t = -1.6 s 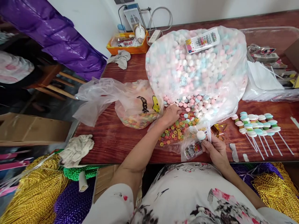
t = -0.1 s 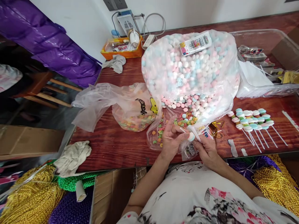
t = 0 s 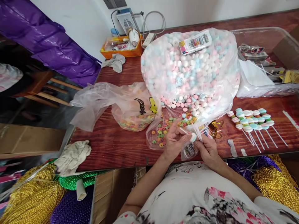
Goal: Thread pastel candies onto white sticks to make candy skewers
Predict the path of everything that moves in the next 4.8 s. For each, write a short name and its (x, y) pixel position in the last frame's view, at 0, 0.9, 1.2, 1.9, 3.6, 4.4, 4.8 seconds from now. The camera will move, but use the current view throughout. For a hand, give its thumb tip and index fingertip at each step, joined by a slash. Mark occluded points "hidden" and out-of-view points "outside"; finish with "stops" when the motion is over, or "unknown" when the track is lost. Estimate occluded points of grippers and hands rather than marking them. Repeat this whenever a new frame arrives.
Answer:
candy skewer with white and pink marshmallows: (192, 138) (211, 131) (206, 133) (188, 138) (217, 128) (217, 129) (212, 131)
bunch of white sticks: (199, 133) (218, 128) (213, 131) (191, 135) (229, 123) (227, 126) (222, 128)
orange candy ring: (189, 136) (209, 129) (203, 131) (184, 136) hidden hidden hidden
pink marshmallow: hidden hidden (182, 108) (174, 129) (216, 123) (215, 125) (211, 127)
left hand: (192, 136)/(182, 119) (182, 104)/(184, 105) (183, 109)/(184, 109) (178, 133)/(173, 126) (178, 116)/(184, 115) unknown
right hand: (196, 141)/(193, 145) (214, 135)/(212, 139) (210, 137)/(209, 142) (192, 143)/(189, 146) (218, 132)/(218, 136) (219, 134)/(218, 139) (214, 137)/(213, 141)

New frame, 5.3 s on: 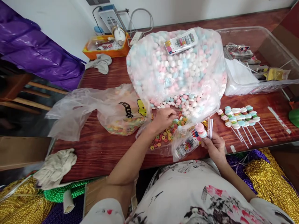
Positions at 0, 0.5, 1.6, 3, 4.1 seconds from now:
candy skewer with white and pink marshmallows: (202, 131) (174, 133) (175, 138) (194, 131) (178, 140)
bunch of white sticks: (210, 128) (181, 130) (184, 136) (202, 130) (188, 137)
pink marshmallow: (199, 128) (172, 132) (176, 136) (193, 129) (177, 137)
yellow candy ring: hidden (163, 129) (170, 134) (190, 126) (173, 134)
pink marshmallow: hidden hidden hidden (162, 107) (161, 121)
left hand: (177, 117)/(177, 118) (162, 126)/(161, 126) (171, 135)/(165, 119) (162, 107)/(161, 108) (162, 122)/(157, 112)
right hand: (204, 137)/(202, 140) (180, 138)/(180, 143) (183, 144)/(184, 151) (199, 139)/(198, 145) (185, 147)/(186, 154)

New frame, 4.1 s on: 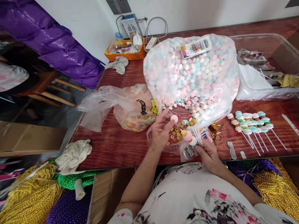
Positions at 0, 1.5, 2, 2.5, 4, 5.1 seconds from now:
candy skewer with white and pink marshmallows: (189, 138) (181, 131) (203, 128) (256, 117) stops
candy skewer with white and blue marshmallows: hidden hidden hidden hidden (222, 125) (186, 133)
bunch of white sticks: (198, 137) (190, 132) (214, 130) hidden (232, 127) (198, 136)
pink marshmallow: (188, 136) (181, 131) (203, 127) hidden hidden hidden
yellow candy ring: (184, 133) (178, 130) hidden hidden hidden hidden
pink marshmallow: (174, 119) hidden (197, 122) (252, 112) stops
right hand: (196, 146)/(196, 153) (188, 139)/(184, 142) (213, 137)/(208, 139) (286, 133)/(272, 129) (224, 132)/(222, 130) (196, 144)/(190, 135)

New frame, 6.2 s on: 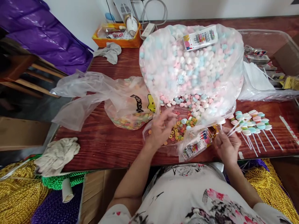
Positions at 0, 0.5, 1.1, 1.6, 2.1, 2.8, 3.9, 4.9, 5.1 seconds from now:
candy skewer with white and blue marshmallows: (220, 128) (214, 127) (197, 135) (187, 136) (186, 137) (187, 142) (206, 133) (204, 138) (200, 138)
bunch of white sticks: (235, 128) (229, 130) (210, 138) (196, 139) (195, 139) (197, 141) (216, 133) (213, 139) (207, 141)
white marshmallow: (220, 128) (214, 126) (197, 135) (187, 136) (186, 137) (188, 141) (207, 134) (205, 138) (200, 138)
yellow-orange candy ring: hidden hidden hidden (176, 128) (178, 132) (183, 141) (203, 131) (201, 136) (196, 135)
blue marshmallow: hidden hidden hidden hidden hidden hidden hidden (182, 110) (182, 122)
left hand: (177, 122)/(179, 111) (180, 112)/(182, 110) (179, 129)/(180, 130) (176, 129)/(175, 126) (178, 136)/(179, 135) (184, 144)/(180, 126) (176, 107)/(179, 106) (182, 113)/(182, 113) (181, 125)/(181, 118)
right hand: (218, 132)/(218, 132) (215, 137)/(214, 134) (202, 146)/(199, 140) (196, 146)/(189, 142) (194, 147)/(187, 146) (195, 149)/(189, 147) (208, 140)/(206, 137) (207, 144)/(203, 144) (204, 145)/(199, 144)

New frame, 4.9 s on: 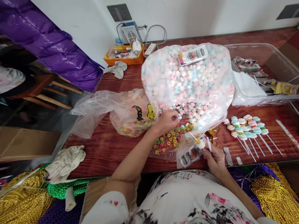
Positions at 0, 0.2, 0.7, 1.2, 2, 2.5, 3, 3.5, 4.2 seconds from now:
candy skewer with white and blue marshmallows: (200, 144) (195, 143) (190, 145) (188, 144) (189, 147) (189, 150) (186, 151) (203, 137) (190, 139)
bunch of white sticks: (209, 144) (202, 146) (195, 146) (199, 145) (195, 150) (195, 154) (197, 151) (217, 137) (200, 140)
white marshmallow: (201, 144) (196, 143) (190, 145) (189, 144) (190, 148) (190, 150) (188, 151) (205, 139) (191, 140)
yellow-orange candy ring: (198, 141) (192, 141) (186, 142) (186, 141) (186, 145) (186, 147) (184, 148) (186, 143) (189, 137)
blue marshmallow: (179, 117) (178, 128) (173, 134) (176, 133) (174, 138) (174, 142) (177, 144) (200, 131) (186, 134)
left hand: (179, 119)/(179, 120) (177, 130)/(176, 124) (175, 138)/(174, 135) (163, 138)/(162, 134) (172, 142)/(176, 133) (176, 147)/(178, 135) (178, 149)/(181, 139) (164, 128)/(168, 126) (172, 127)/(175, 126)
right hand: (203, 149)/(200, 149) (200, 150)/(195, 149) (194, 152)/(189, 153) (192, 150)/(187, 149) (195, 153)/(189, 153) (195, 156)/(190, 158) (191, 157)/(185, 158) (204, 146)/(202, 144) (194, 145)/(191, 148)

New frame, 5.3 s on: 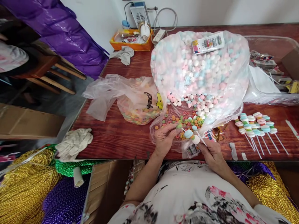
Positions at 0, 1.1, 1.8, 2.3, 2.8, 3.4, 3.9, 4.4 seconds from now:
candy skewer with white and blue marshmallows: (194, 138) (191, 140) (194, 140) (226, 128) (219, 134) (214, 135) (210, 136) (210, 136)
bunch of white sticks: (201, 139) (201, 140) (203, 140) (242, 129) (232, 136) (226, 138) (222, 137) (222, 137)
white marshmallow: (196, 139) (193, 141) (196, 142) (227, 130) (221, 136) (215, 137) (211, 138) (212, 137)
blue marshmallow: (188, 134) (185, 136) (192, 138) (226, 124) (218, 131) (212, 132) (208, 133) (209, 133)
green candy ring: (179, 126) (178, 130) (189, 136) (225, 120) (216, 128) (210, 129) (206, 131) (206, 130)
left hand: (179, 130)/(178, 125) (178, 130)/(177, 125) (190, 140)/(189, 137) (184, 111)/(187, 110) (188, 108)/(187, 112) (187, 106)/(190, 105) (187, 104)/(189, 103) (186, 107)/(187, 109)
right hand: (199, 144)/(195, 147) (197, 146)/(192, 149) (197, 145)/(193, 147) (223, 134)/(222, 134) (220, 141)/(217, 139) (216, 142)/(213, 139) (212, 142)/(209, 139) (213, 142)/(210, 140)

